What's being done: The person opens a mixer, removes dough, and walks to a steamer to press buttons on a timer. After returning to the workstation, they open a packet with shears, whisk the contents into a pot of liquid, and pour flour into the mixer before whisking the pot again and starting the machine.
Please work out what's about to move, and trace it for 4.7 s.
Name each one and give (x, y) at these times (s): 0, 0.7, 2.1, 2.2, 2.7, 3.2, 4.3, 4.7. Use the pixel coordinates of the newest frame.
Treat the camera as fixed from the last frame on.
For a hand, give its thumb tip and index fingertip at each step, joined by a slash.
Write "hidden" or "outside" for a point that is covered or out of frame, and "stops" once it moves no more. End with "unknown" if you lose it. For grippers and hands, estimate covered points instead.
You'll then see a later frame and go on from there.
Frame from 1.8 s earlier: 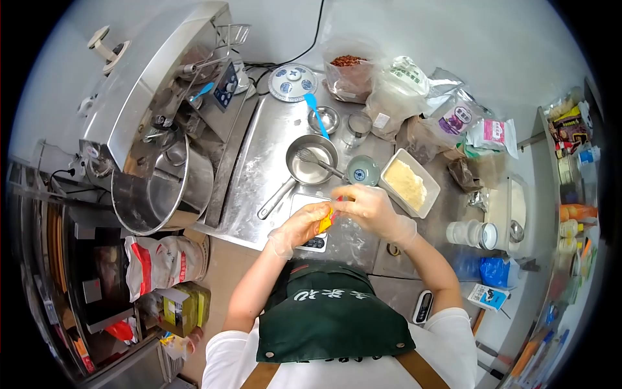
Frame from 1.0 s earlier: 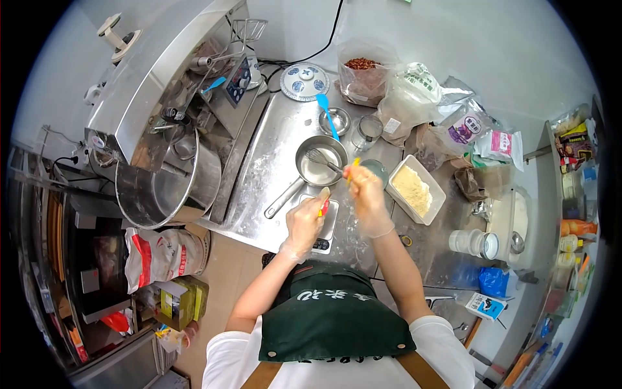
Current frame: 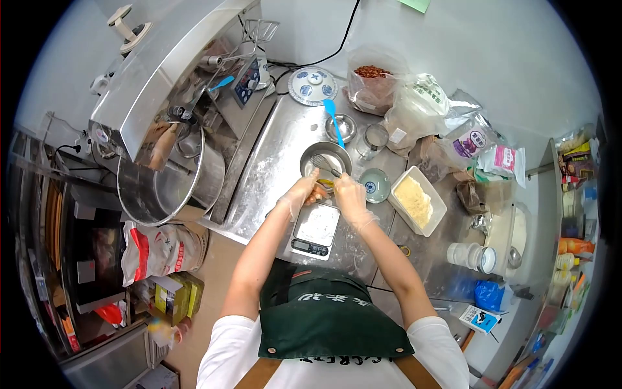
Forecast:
small yellow packet: (326, 183) (318, 174) (321, 176) (317, 175) (324, 177) (325, 183) (142, 333) (158, 347)
left hand: (318, 172)/(325, 193) (316, 179)/(319, 174) (316, 181)/(319, 177) (310, 178)/(313, 175) (296, 186)/(287, 165) (220, 245)/(207, 231) (242, 363)/(246, 361) (235, 355)/(236, 352)
right hand: (338, 186)/(339, 187) (333, 178)/(332, 179) (330, 177)/(332, 178) (329, 177)/(331, 179) (335, 186)/(335, 185) (340, 188)/(339, 186) (145, 324)/(147, 325) (153, 332)/(155, 331)

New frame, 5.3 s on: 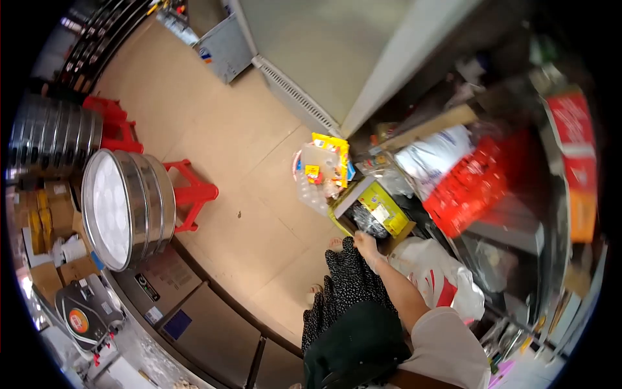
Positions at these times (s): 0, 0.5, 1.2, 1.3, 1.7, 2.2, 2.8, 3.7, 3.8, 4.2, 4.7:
left hand: (296, 374)/(299, 372) (259, 341)/(259, 341) outside outside outside outside outside outside stops
right hand: (354, 238)/(355, 233) (377, 380)/(379, 376) outside outside outside outside outside outside outside outside outside

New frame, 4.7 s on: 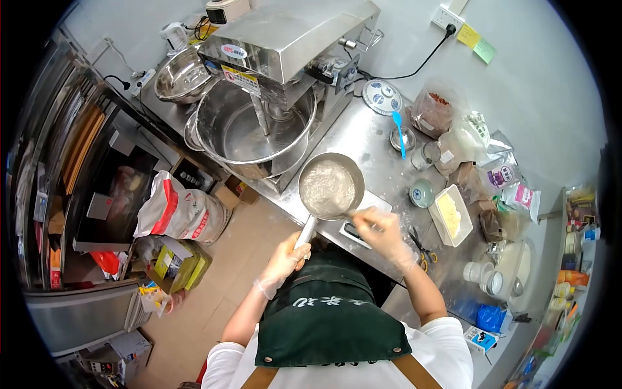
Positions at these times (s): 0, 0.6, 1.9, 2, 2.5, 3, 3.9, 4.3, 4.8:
steel saucepan with long handle: (331, 186) (334, 186) (339, 186) (337, 186) (337, 185) (336, 184) (341, 188) (344, 191) (347, 190)
metal whisk: (346, 212) (337, 218) (347, 197) (350, 204) (354, 197) (353, 197) (337, 206) (357, 194) (348, 203)
right hand: (358, 221)/(354, 215) (340, 233)/(340, 223) (348, 211)/(348, 205) (349, 221)/(348, 215) (353, 215)/(352, 208) (359, 209)/(360, 203) (346, 217)/(346, 213) (356, 211)/(360, 210) (352, 216)/(355, 214)

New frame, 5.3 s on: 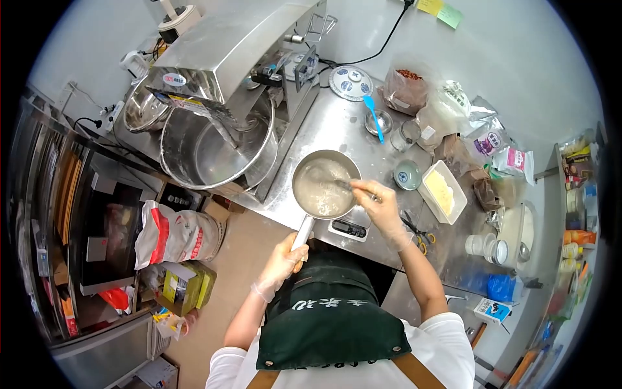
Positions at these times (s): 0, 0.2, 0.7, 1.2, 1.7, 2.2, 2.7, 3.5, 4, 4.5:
steel saucepan with long handle: (327, 184) (325, 182) (323, 178) (324, 156) (328, 151) stops
metal whisk: (343, 185) (344, 181) (348, 186) (337, 157) stops
white rectangular plastic tub: (442, 193) (442, 193) (442, 193) (442, 193) (441, 197) (423, 204) (326, 205) (203, 156) (199, 148) (191, 142)
left hand: (308, 247)/(311, 239) (307, 244)/(309, 237) (307, 238)/(308, 230) (316, 204)/(316, 202) (323, 192)/(323, 189) (405, 214)/(391, 190) (237, 210)/(265, 204) (163, 130)/(145, 161) (169, 130)/(149, 147) (157, 123)/(144, 140)
right hand: (356, 192)/(353, 185) (361, 191)/(357, 184) (356, 196)/(355, 192) (439, 194)/(446, 193) (461, 217)/(458, 222) (466, 213)/(463, 217) (382, 214)/(404, 138) (220, 131)/(245, 141) (211, 133)/(245, 141) (212, 133)/(246, 136)

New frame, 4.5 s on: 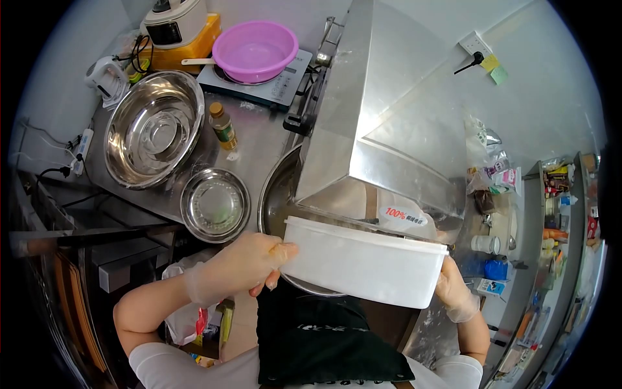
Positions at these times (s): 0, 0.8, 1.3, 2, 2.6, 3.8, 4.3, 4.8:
steel saucepan with long handle: (394, 194) (394, 194) (394, 194) (401, 200) (405, 272) (373, 311) (372, 312) (363, 317)
metal whisk: (398, 200) (398, 200) (398, 200) (398, 200) (414, 256) (374, 296) (382, 314) (377, 302)
white rectangular plastic tub: (363, 262) (366, 285) (473, 282) (482, 226) stops
left hand: (297, 246)/(275, 275) (293, 281)/(289, 301) (407, 314)/(415, 287) (409, 241)/(407, 238) (407, 324)/(405, 315) (395, 353)/(393, 344) (395, 353)/(393, 344) (391, 354)/(387, 345)
right hand: (422, 264)/(418, 243) (421, 281)/(418, 258) (492, 299)/(495, 301) (461, 228)/(464, 221) (445, 284)/(447, 281) (413, 330)/(411, 335) (422, 336)/(420, 340) (416, 322)/(411, 328)

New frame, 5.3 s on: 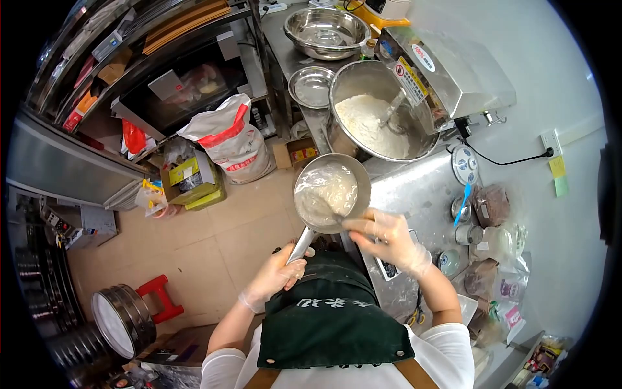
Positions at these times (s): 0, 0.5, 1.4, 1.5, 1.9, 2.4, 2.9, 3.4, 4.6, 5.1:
steel saucepan with long handle: (332, 194) (328, 198) (329, 199) (331, 199) (327, 196) (325, 194) (325, 198) (349, 126) (388, 80) (381, 80)
metal whisk: (336, 217) (353, 223) (352, 219) (355, 206) (349, 222) (329, 219) (355, 214) (359, 132) (361, 98) (369, 101)
left hand: (304, 260)/(310, 253) (300, 264)/(309, 261) (299, 268)/(307, 262) (300, 268)/(308, 262) (302, 265)/(308, 259) (301, 265)/(307, 258) (295, 269)/(304, 264) (297, 209)/(300, 204) (334, 129)/(326, 132) (320, 135)/(315, 122)
right hand: (358, 233)/(350, 225) (368, 242)/(358, 232) (374, 223)/(370, 216) (374, 220)/(370, 212) (368, 233)/(363, 230) (346, 239)/(344, 230) (361, 235)/(357, 226) (398, 148)/(395, 140) (400, 105)/(398, 103) (411, 121)/(412, 116)

